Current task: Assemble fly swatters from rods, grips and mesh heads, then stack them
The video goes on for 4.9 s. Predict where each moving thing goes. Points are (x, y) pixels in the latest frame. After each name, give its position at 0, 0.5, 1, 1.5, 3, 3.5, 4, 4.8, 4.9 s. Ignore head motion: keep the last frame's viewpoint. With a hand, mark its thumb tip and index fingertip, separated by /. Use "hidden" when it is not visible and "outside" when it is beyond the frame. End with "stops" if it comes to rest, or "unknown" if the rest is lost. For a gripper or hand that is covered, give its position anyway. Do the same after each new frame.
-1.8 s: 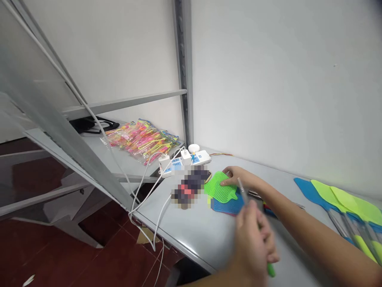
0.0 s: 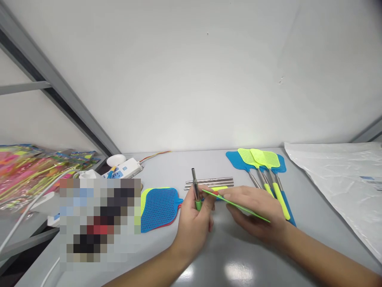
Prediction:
green mesh swatter head: (236, 206) (231, 201) (238, 191) (236, 195) (246, 167) (245, 167) (238, 169) (232, 174) (230, 174)
telescopic rod with green grip: (198, 199) (194, 196) (205, 200) (209, 210) (218, 215) (214, 222) (211, 228) stops
left hand: (212, 191)/(210, 193) (206, 190)/(207, 185) (209, 191)/(215, 192) (217, 195)/(218, 189) (223, 200)/(228, 197) (222, 201)/(233, 211) (220, 199)/(226, 219) (221, 203)/(225, 218) (221, 203)/(226, 216)
right hand: (234, 205)/(223, 196) (243, 203)/(231, 203) (249, 195)/(238, 200) (253, 198)/(242, 201) (245, 165)/(243, 163) (245, 165)/(241, 165) (235, 171)/(239, 182) (228, 177)/(235, 194) (222, 186)/(231, 207)

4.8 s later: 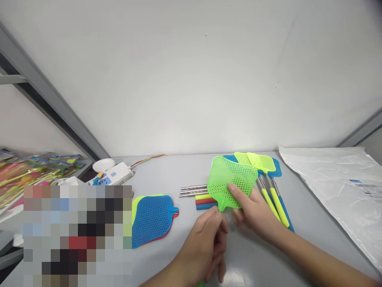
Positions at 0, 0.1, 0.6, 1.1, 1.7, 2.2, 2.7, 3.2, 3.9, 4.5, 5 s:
green mesh swatter head: (232, 182) (230, 182) (230, 182) (251, 157) (287, 139) (303, 124) (318, 107) (356, 91) outside hidden hidden
telescopic rod with green grip: (211, 243) (212, 245) (211, 243) (220, 225) (229, 220) (232, 214) (237, 207) (248, 201) (275, 189) (277, 182) (298, 176)
left hand: (220, 214)/(225, 231) (221, 214)/(227, 229) (221, 211)/(225, 228) (225, 213)/(224, 235) (230, 222)/(227, 245) (230, 217)/(225, 239) (229, 216)/(229, 241) (231, 221)/(229, 247) (233, 225)/(222, 252) (223, 220)/(217, 242) (219, 209)/(219, 229)
right hand: (228, 185)/(235, 204) (222, 196)/(231, 219) (220, 200)/(226, 213) (241, 171)/(259, 188) (255, 157)/(258, 176) (259, 153)/(256, 171) (253, 163)/(255, 183) (256, 169)/(251, 191) (289, 157)/(279, 181) (266, 167)/(260, 190) (324, 144)/(317, 168)

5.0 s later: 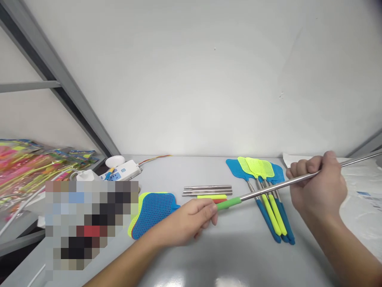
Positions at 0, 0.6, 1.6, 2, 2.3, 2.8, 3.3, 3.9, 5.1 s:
green mesh swatter head: hidden (379, 77) outside outside (324, 148) (279, 162) (232, 128) (262, 162) (259, 167)
telescopic rod with green grip: (295, 180) (291, 169) (296, 186) (275, 210) (241, 182) (216, 190) (241, 202) (273, 203) (277, 211)
left hand: (218, 206)/(218, 226) (228, 219)/(227, 240) (216, 207)/(212, 226) (220, 212)/(214, 231) (207, 194)/(202, 211) (207, 192)/(205, 211) (218, 204)/(228, 224) (220, 204)/(224, 225) (220, 200)/(224, 221)
right hand: (323, 152)/(316, 174) (263, 170)/(240, 174) (332, 156)/(303, 148) (258, 187)/(229, 191) (332, 153)/(318, 148) (271, 170)/(253, 169) (240, 194)/(249, 212) (270, 187)/(281, 201) (262, 191)/(280, 203)

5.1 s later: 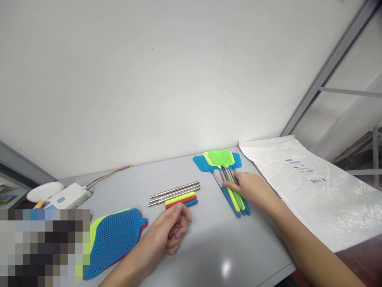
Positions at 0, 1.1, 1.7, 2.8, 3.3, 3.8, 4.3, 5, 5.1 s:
metal telescopic rod: (175, 189) (175, 190) (222, 168) (202, 192) (210, 194) (205, 195) (172, 230) (169, 237) (169, 236)
blue handle grip: (186, 206) (189, 211) (185, 221) (181, 241) (189, 235) (195, 230) stops
left hand: (182, 202)/(190, 221) (186, 226)/(183, 223) (181, 228)/(174, 227) (187, 228)/(181, 239) (197, 234)/(194, 239) (202, 236)/(195, 241) (201, 234)/(197, 239) stops
right hand: (224, 181)/(238, 187) (176, 188)/(178, 190) (217, 174)/(217, 174) (203, 194)/(201, 195) (205, 201)/(201, 200) (198, 207)/(195, 208) (183, 182)/(184, 196) (166, 191)/(188, 212) (167, 195)/(188, 216)

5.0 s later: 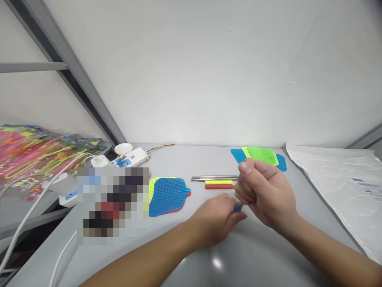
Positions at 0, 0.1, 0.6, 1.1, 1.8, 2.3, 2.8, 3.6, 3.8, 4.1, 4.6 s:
metal telescopic rod: (244, 200) (243, 200) hidden hidden (220, 189) (220, 192) (232, 197) (235, 191) stops
blue handle grip: (237, 208) (237, 209) (237, 210) (236, 208) (215, 210) (215, 211) (222, 216) (225, 204) (225, 204) (224, 204) (223, 202)
blue mesh swatter head: (168, 196) (168, 196) (168, 196) (168, 196) (166, 198) (169, 189) (242, 136) (275, 145) (272, 146) (266, 148) (266, 150)
left hand: (244, 214)/(237, 220) (243, 215)/(239, 220) (243, 216)/(241, 219) (244, 217)/(239, 220) (222, 212)/(225, 207) (224, 213)/(225, 211) (232, 216)/(234, 217) (235, 200)/(230, 210) stops
right hand: (239, 164)/(253, 188) (239, 167)/(252, 192) (234, 173)/(246, 196) (233, 173)/(245, 195) (166, 203)/(172, 181) (170, 191)/(177, 180) (257, 135)/(255, 149) (277, 155)/(276, 162) (276, 155)/(275, 163) (271, 154)/(271, 160) (268, 153)/(269, 160)

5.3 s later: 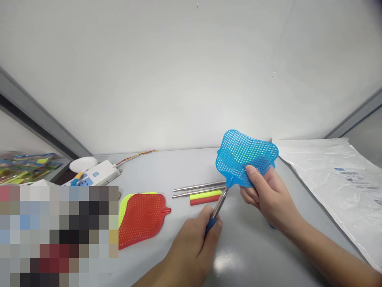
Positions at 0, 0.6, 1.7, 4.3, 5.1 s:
metal telescopic rod: (217, 209) (203, 254) (205, 250) (208, 226) (228, 213)
blue handle grip: (210, 226) outside outside hidden (187, 279)
blue mesh swatter head: (245, 158) (230, 175) (229, 174) (254, 162) (293, 131)
left hand: (222, 219)/(217, 234) (213, 206)/(221, 223) (212, 206)/(222, 223) (219, 211)/(224, 229) (224, 220)/(222, 239)
right hand: (246, 166)/(252, 178) (235, 184)/(238, 195) (234, 180)/(240, 192) (243, 171)/(252, 189) (261, 153)/(251, 166)

